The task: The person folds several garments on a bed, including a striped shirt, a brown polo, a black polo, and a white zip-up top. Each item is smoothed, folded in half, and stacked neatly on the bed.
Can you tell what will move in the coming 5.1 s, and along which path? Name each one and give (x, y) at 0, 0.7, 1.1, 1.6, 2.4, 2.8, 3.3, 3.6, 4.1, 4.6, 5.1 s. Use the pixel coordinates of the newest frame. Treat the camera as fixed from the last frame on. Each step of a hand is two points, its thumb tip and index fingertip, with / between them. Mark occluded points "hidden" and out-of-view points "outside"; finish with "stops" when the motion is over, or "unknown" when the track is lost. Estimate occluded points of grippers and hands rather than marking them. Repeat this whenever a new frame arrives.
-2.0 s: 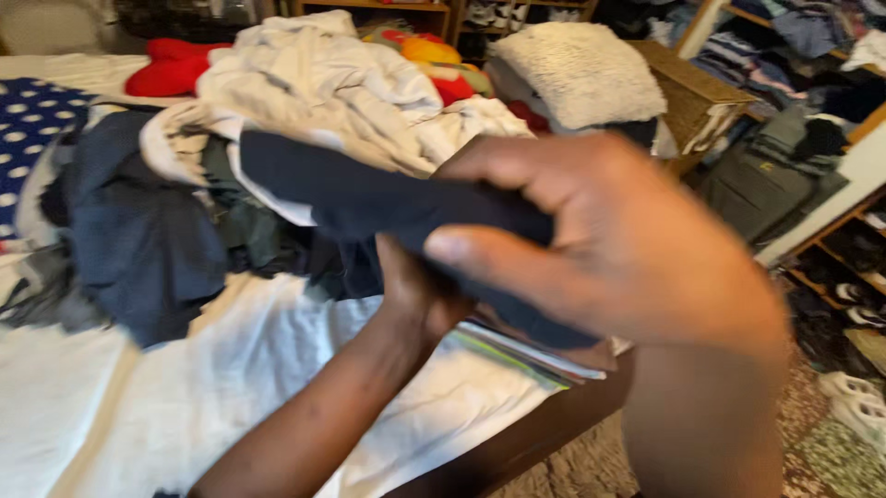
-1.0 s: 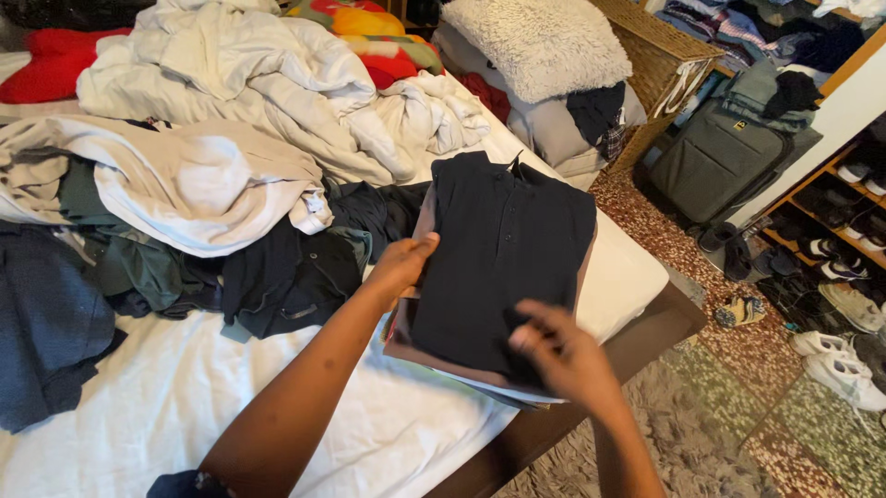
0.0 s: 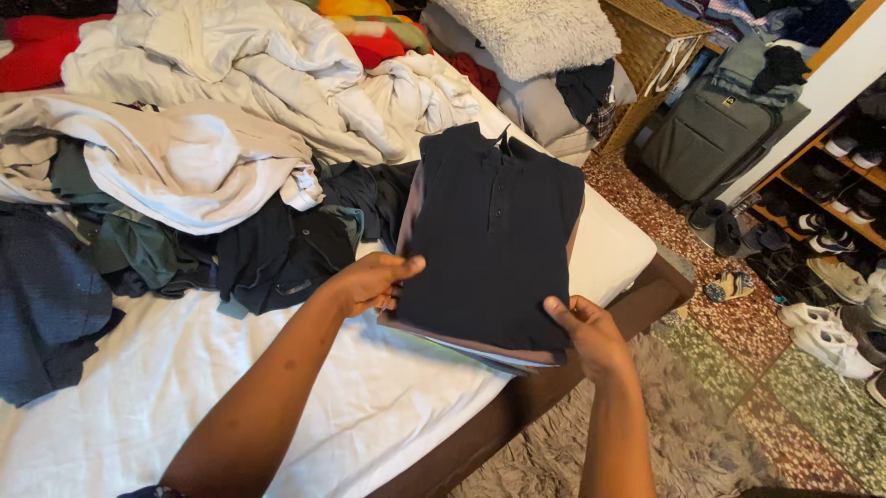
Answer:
white zip-up top: (180, 159) (180, 159) (180, 159) (194, 173) (216, 300) (244, 338) (222, 303) stops
left hand: (420, 259)/(417, 278) (320, 288)/(325, 290) (82, 301)/(101, 296) outside (92, 363)/(132, 366) (136, 343)/(129, 335) (391, 212)/(397, 226) (437, 178)/(432, 192) (401, 164)/(399, 176) (406, 156)/(409, 159) (411, 192)/(423, 208)
right hand: (549, 299)/(551, 310) (497, 297)/(558, 278) (224, 294)/(238, 246) (175, 259)/(183, 242) outside/(17, 464) (317, 272)/(346, 247) (577, 235)/(568, 248) (574, 226)/(571, 238) (588, 227)/(587, 238) (580, 224)/(563, 233) (582, 261)/(560, 269)

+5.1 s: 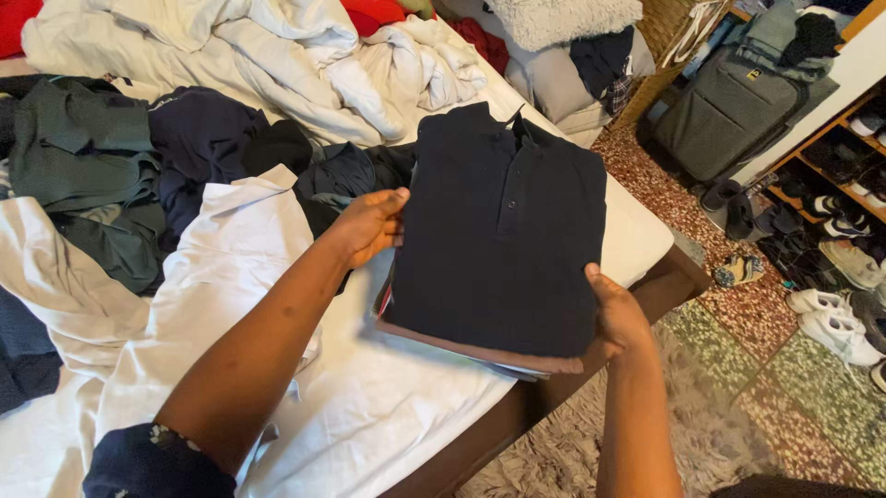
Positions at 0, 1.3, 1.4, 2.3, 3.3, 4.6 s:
black polo shirt: (501, 232) (474, 252) (466, 303) stops
white zip-up top: (201, 304) (201, 304) (201, 304) (187, 376) outside outside
left hand: (405, 189)/(417, 206) (223, 358)/(241, 345) (188, 369)/(204, 352) outside outside outside
right hand: (593, 265)/(568, 272) (524, 338)/(580, 324) (471, 339)/(527, 322) (283, 309)/(280, 306) outside outside

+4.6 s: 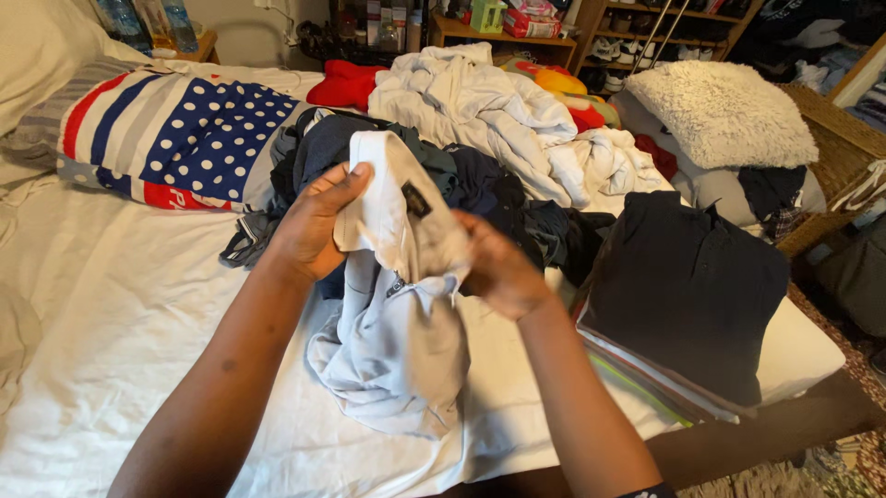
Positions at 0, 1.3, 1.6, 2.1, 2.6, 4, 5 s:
white zip-up top: (399, 297) (522, 173) (599, 177) (479, 179) (373, 353) (371, 362) (376, 352)
left hand: (365, 173)/(382, 171) outside/(380, 4) outside (353, 82)/(352, 87) (124, 333)/(130, 332) (212, 456)/(190, 480) (122, 427)/(170, 413)
right hand: (476, 254)/(450, 220) (691, 126)/(682, 96) (772, 121)/(819, 87) (585, 247)/(574, 196) (326, 428)/(310, 403) (534, 387)/(586, 370) (604, 377)/(599, 381)

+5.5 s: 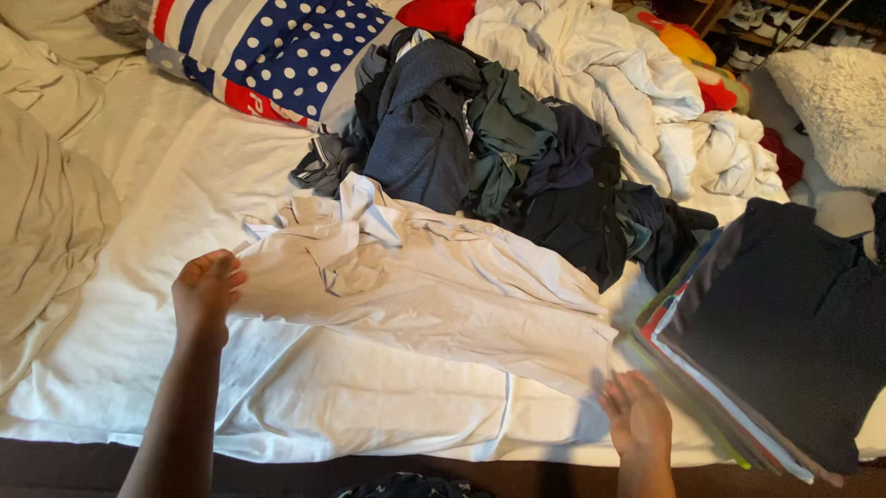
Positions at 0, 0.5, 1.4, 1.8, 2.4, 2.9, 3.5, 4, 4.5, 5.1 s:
white zip-up top: (422, 290) (426, 283) (417, 328) (423, 332) (416, 334) (401, 315) (395, 309) (397, 298) stops
left hand: (229, 252)/(227, 253) (226, 265)/(211, 271) (235, 286)/(222, 285) (269, 300)/(247, 295) (252, 315)/(249, 301) (245, 319)/(240, 291) (200, 272)/(195, 284) (189, 274)/(180, 281) (181, 267)/(175, 278) (177, 261)/(154, 258)
right hand: (631, 379)/(631, 373) (606, 361)/(621, 338) (540, 346)/(558, 335) (426, 388)/(435, 346) (329, 303)/(336, 281) (282, 269)/(263, 237) (287, 205)/(305, 224) (231, 216)/(236, 204) (247, 217)/(257, 220) (374, 193)/(379, 191)

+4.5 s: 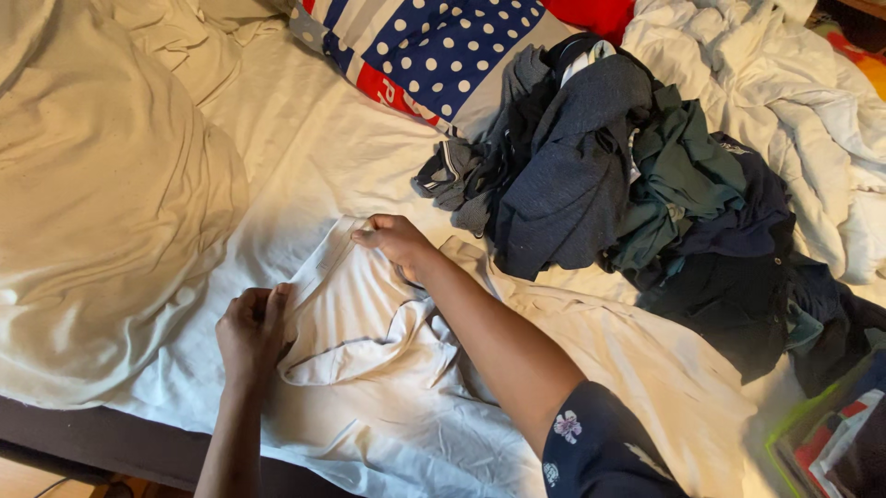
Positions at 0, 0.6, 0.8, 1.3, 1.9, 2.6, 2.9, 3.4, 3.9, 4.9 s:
white zip-up top: (505, 380) (499, 374) (499, 375) (500, 387) (515, 384) (497, 419) (481, 400) (479, 405) (483, 418) (388, 381)
left hand: (285, 288)/(276, 295) (283, 282)/(262, 275) (370, 284)/(359, 276) (452, 306)/(472, 274) (402, 185)/(398, 167) (332, 311)/(342, 293) (341, 315)/(340, 306) (363, 262)/(343, 252) (410, 307)/(384, 259) (498, 415)/(490, 374)
right hand: (354, 237)/(362, 240) (492, 238)/(497, 235) (603, 273)/(603, 270) (654, 374)/(659, 345) (732, 364)/(752, 362) outside/(759, 478) (729, 494)/outside (681, 496)/outside outside/(730, 483) (439, 359)/(441, 318)

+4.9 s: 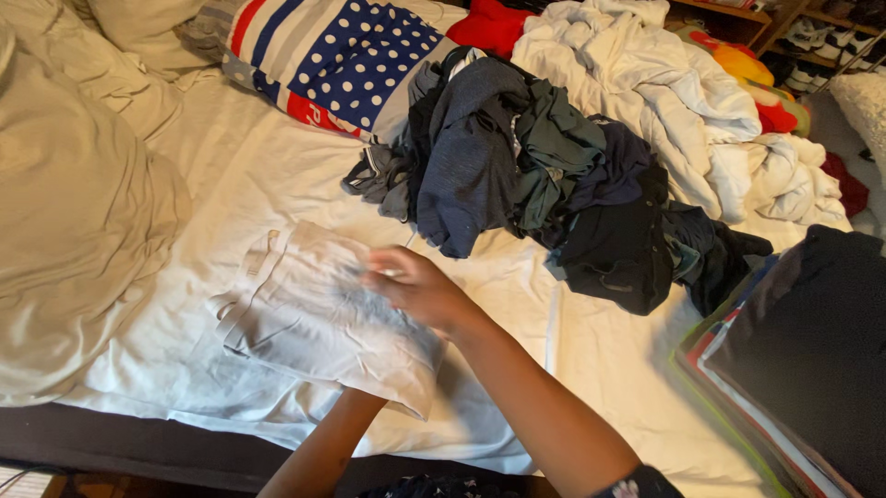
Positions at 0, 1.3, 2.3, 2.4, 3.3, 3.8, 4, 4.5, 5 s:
white zip-up top: (332, 315) (400, 246) (517, 330) (578, 329) (800, 345) (817, 374) (806, 369) (786, 367) (811, 376)
left hand: (434, 337)/(424, 309) (424, 259)/(449, 271) (577, 276)/(600, 294) (623, 286)/(645, 306) (749, 256)/(774, 289) (767, 308)/(752, 295) (774, 264)/(742, 257) (777, 232)/(768, 234) (793, 260)/(772, 283)
right hand: (364, 277)/(367, 254) (411, 288)/(394, 253) (639, 395)/(614, 365) (665, 419)/(640, 374) (882, 425)/(866, 412) outside (876, 450)/(878, 444) outside outside

